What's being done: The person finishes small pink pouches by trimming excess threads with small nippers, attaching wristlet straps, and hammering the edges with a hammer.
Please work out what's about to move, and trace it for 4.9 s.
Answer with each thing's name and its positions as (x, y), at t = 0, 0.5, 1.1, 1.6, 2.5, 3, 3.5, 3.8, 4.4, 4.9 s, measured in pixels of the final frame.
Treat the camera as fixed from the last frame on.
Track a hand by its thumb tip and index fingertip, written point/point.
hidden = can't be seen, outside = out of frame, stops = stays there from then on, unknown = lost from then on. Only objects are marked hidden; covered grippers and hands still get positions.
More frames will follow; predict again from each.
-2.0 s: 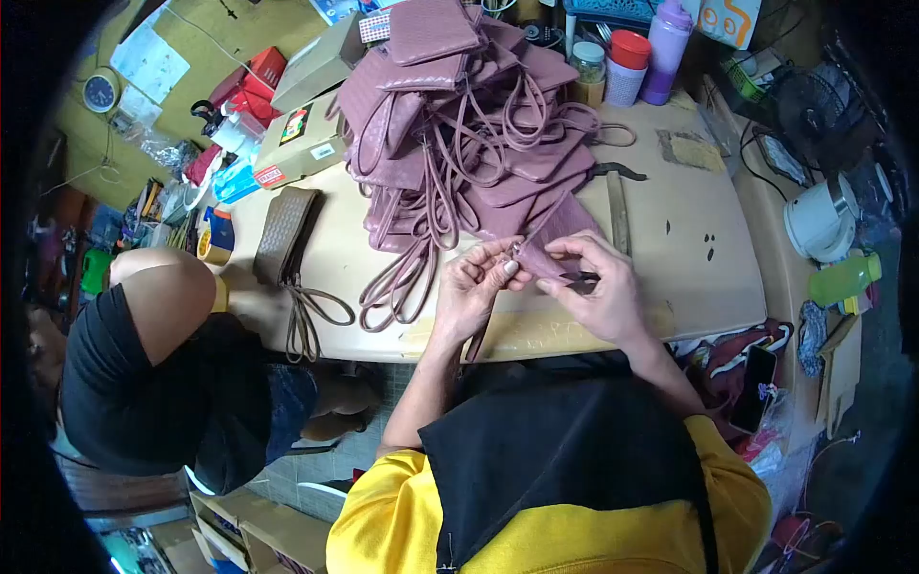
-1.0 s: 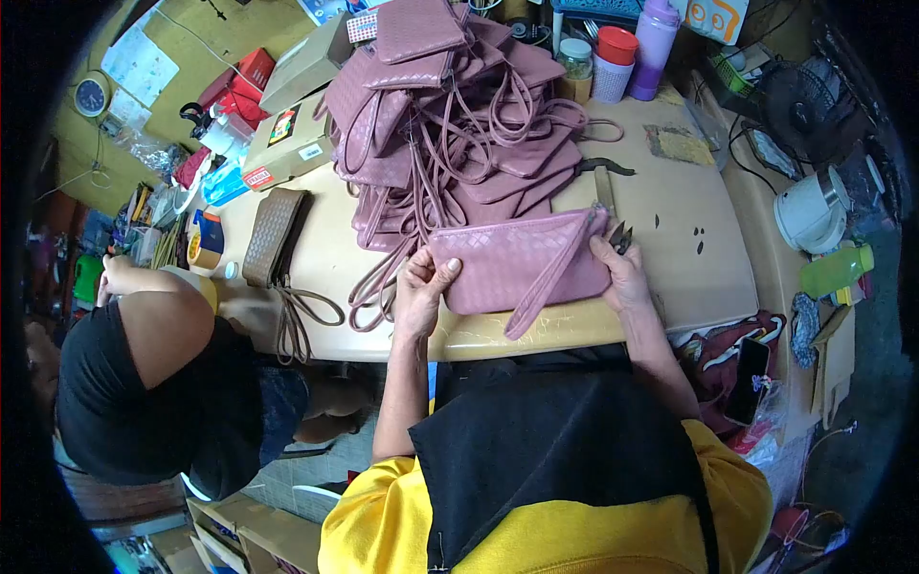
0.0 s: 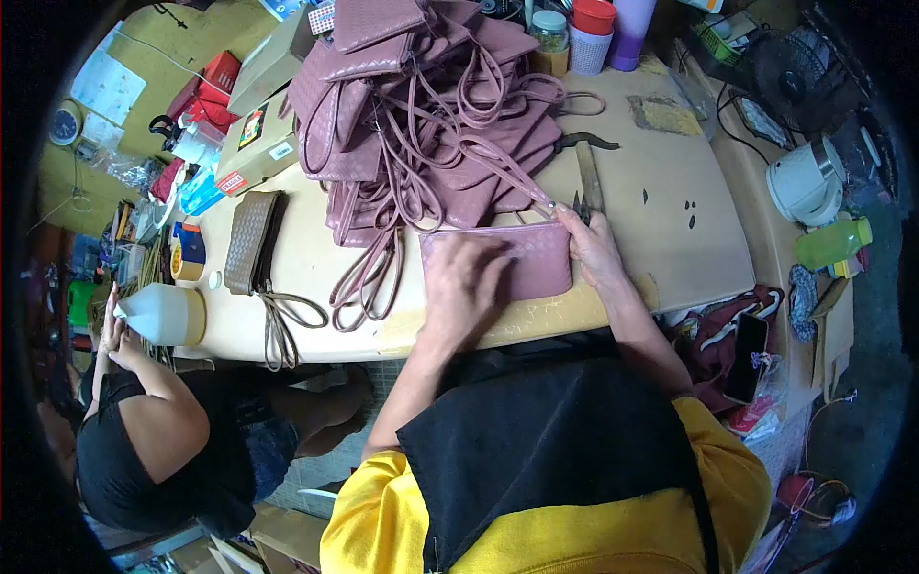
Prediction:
pink woven wristlet pouch: (514, 263) (519, 280) (520, 280) (519, 261) (496, 266) (517, 256) (511, 241) (513, 242) (512, 240) (491, 191)
small black thread nippers: (582, 210) (564, 218) (581, 206) (620, 189) (590, 205) (620, 190) (695, 192) (852, 340) (599, 182) (639, 160)
left hand: (500, 264)/(492, 243) (543, 257)/(529, 231) (436, 232)/(458, 257) (478, 267)/(458, 253) (451, 254)/(433, 221) (463, 263)/(451, 241) (454, 257)/(438, 233) (233, 323)/(225, 297) unknown
right hand: (559, 208)/(554, 217) (543, 220)/(542, 224) (565, 205)/(554, 215) (606, 182)/(590, 192) (577, 197)/(569, 206) (590, 181)/(587, 188) (656, 178)/(657, 182) (814, 289)/(830, 272) (578, 185)/(582, 191) (597, 154)/(594, 148)

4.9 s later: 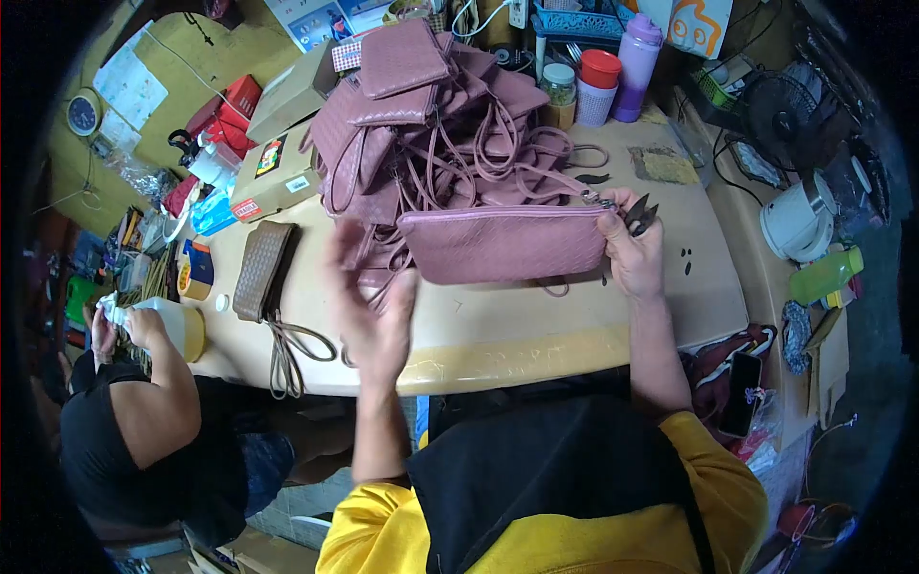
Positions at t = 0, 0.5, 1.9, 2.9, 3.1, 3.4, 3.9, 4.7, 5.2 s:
pink woven wristlet pouch: (505, 244) (503, 261) (484, 341) (490, 346) (491, 346) (500, 312) (517, 309) (521, 309) (529, 299)
small black thread nippers: (639, 217) (631, 219) (522, 293) (514, 282) (544, 269) (569, 259) (552, 252) (563, 244) (587, 246)
left hand: (412, 269)/(345, 222) (444, 274)/(421, 244) (492, 274)/(484, 259) (486, 287)/(480, 288) (490, 295)/(481, 296) (437, 289)/(455, 285) (494, 303)/(477, 253) (434, 277)/(450, 276) (530, 311)/(484, 237)
right hand: (602, 213)/(599, 206) (602, 212)/(593, 205) (486, 300)/(491, 265) (521, 291)/(517, 271) (519, 275)/(523, 256) (531, 269)/(536, 253) (521, 251)/(523, 211) (538, 246)/(542, 230) (561, 243)/(565, 244)

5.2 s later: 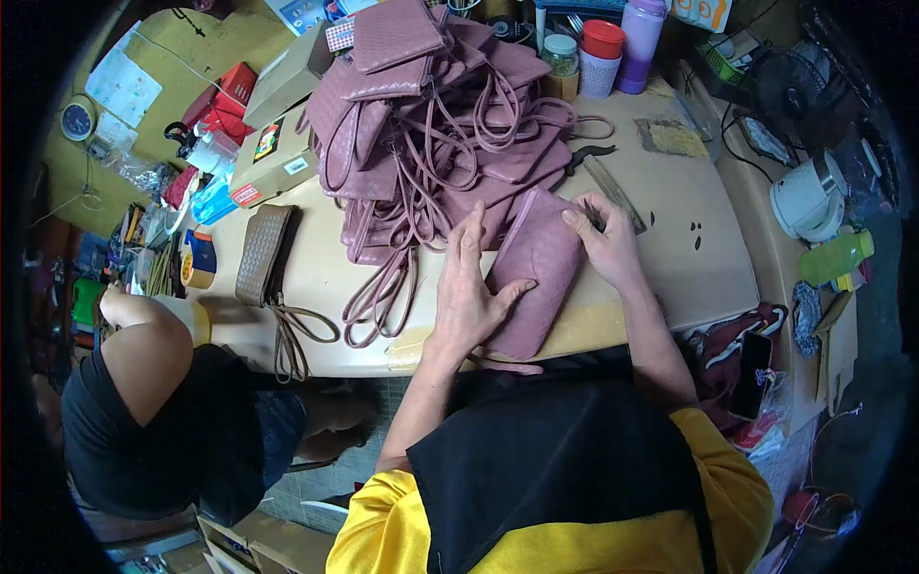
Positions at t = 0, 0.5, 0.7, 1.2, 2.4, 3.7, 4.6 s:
pink woven wristlet pouch: (534, 273) (525, 289) (521, 289) (527, 280) (523, 286) (572, 238) (536, 256)
small black thread nippers: (593, 217) (597, 234) (593, 233) (604, 228) (554, 258) (619, 224) (677, 211)
left hand: (534, 285)/(485, 208) (418, 215)/(429, 242) (478, 249)/(459, 224) (474, 233)/(481, 246) (500, 265)/(513, 275) (537, 291)/(517, 248) (453, 280)/(451, 267)
right hand: (566, 214)/(570, 215) (566, 229)/(571, 230) (561, 229)/(567, 232) (574, 221)/(576, 230) (554, 267)/(552, 241) (577, 229)/(597, 223) (653, 207)/(656, 205)

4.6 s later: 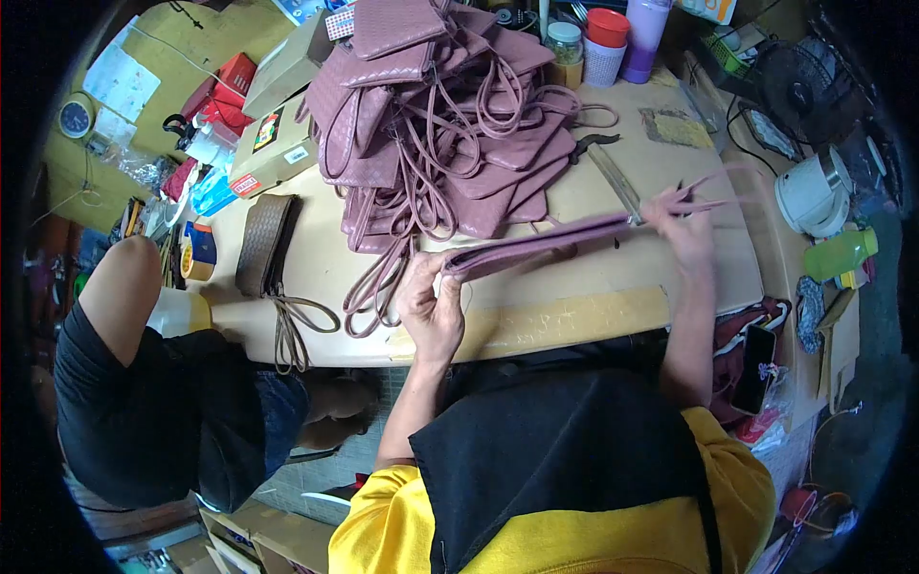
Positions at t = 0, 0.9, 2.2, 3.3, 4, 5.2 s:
pink woven wristlet pouch: (540, 244) (515, 291) (534, 264) (537, 267) (534, 268) (522, 307)
small black thread nippers: (684, 201) (566, 245) (581, 213) (578, 223) (575, 223) (555, 248)
left hand: (455, 268)/(454, 255) (409, 237)/(397, 233) (477, 468)/(516, 472) (539, 269)/(517, 225) (536, 270)/(521, 228) (510, 264)/(518, 224)
right hand: (659, 196)/(662, 194) (525, 259)/(551, 260) (561, 210)/(559, 221) (556, 232)/(550, 214) (551, 230)/(556, 182) (538, 252)/(537, 233)

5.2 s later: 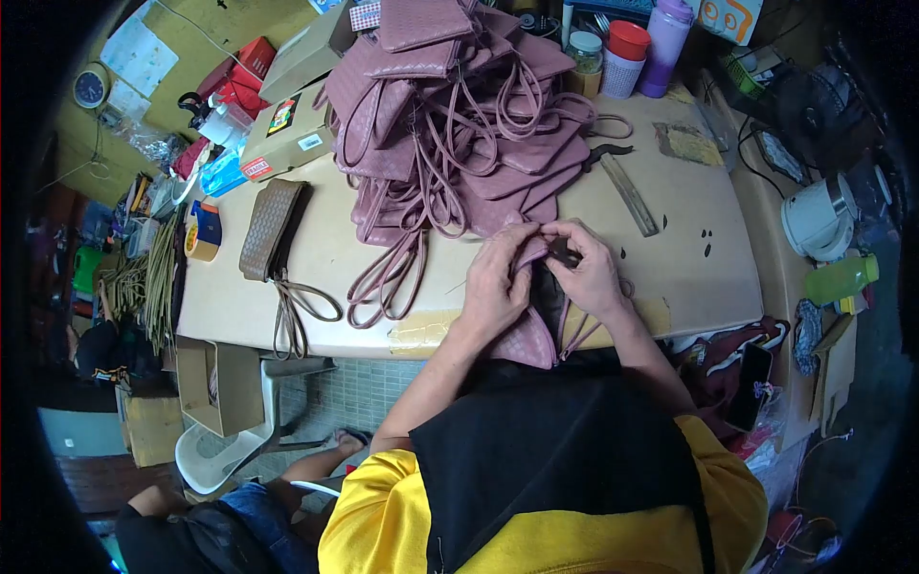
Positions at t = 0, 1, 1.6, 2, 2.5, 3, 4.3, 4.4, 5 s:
pink woven wristlet pouch: (528, 309) (521, 318) (521, 314) (523, 313) (521, 315) (522, 315) (522, 314) (523, 314) (543, 291)
small black thread nippers: (564, 253) (529, 268) (536, 261) (568, 221) (539, 254) (611, 210) (571, 246) (574, 245) (600, 221)
left hand: (519, 265)/(531, 226) (498, 244)/(510, 253) (500, 244)/(513, 255) (509, 242)/(519, 255) (513, 242)/(520, 254) (509, 242)/(515, 257) (515, 243)/(521, 257) (513, 245)/(521, 255) (540, 255)/(510, 212)
right hand: (548, 256)/(548, 237) (535, 253)/(533, 246) (543, 253)/(539, 246) (543, 227)/(550, 246) (551, 254)/(552, 241) (593, 209)/(592, 229) (539, 270)/(529, 243) (539, 266)/(533, 250) (562, 234)/(566, 222)

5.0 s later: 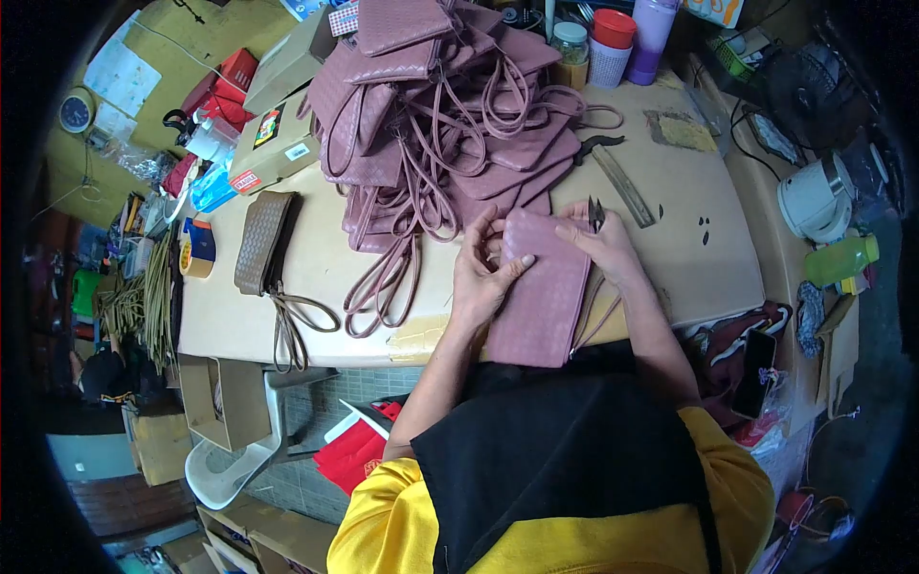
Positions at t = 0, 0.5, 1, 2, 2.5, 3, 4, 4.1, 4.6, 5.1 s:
pink woven wristlet pouch: (540, 290) (542, 296) (546, 312) (525, 290) (523, 291) (518, 276) (520, 272) (527, 273) (529, 280) (519, 278)
small black thread nippers: (595, 215) (609, 233) (571, 258) (573, 230) (573, 231) (585, 227) (601, 225) (614, 222) (612, 231) (617, 219)
white plastic chair: (355, 419) (355, 419) (355, 419) (350, 405) (366, 420) (345, 411) (300, 399) stops
red tote bag with gold emblem: (349, 456) (349, 456) (349, 456) (353, 461) (328, 446) stops
left hand: (534, 254)/(502, 211) (512, 243)/(515, 234) (529, 259)/(529, 262) (403, 428)/(370, 402) (315, 365)/(280, 354) (290, 370)/(261, 379) (271, 297)/(227, 291) (310, 276)/(280, 259) (448, 265)/(454, 269) (454, 334)/(479, 303)
right hand: (556, 231)/(560, 218) (562, 255)/(571, 237) (543, 274)/(549, 256) (552, 232)/(561, 233) (552, 232)/(559, 230) (559, 225)/(566, 228) (574, 222)/(580, 231) (584, 223)/(590, 228) (591, 229)/(592, 228) (615, 235)/(622, 208)

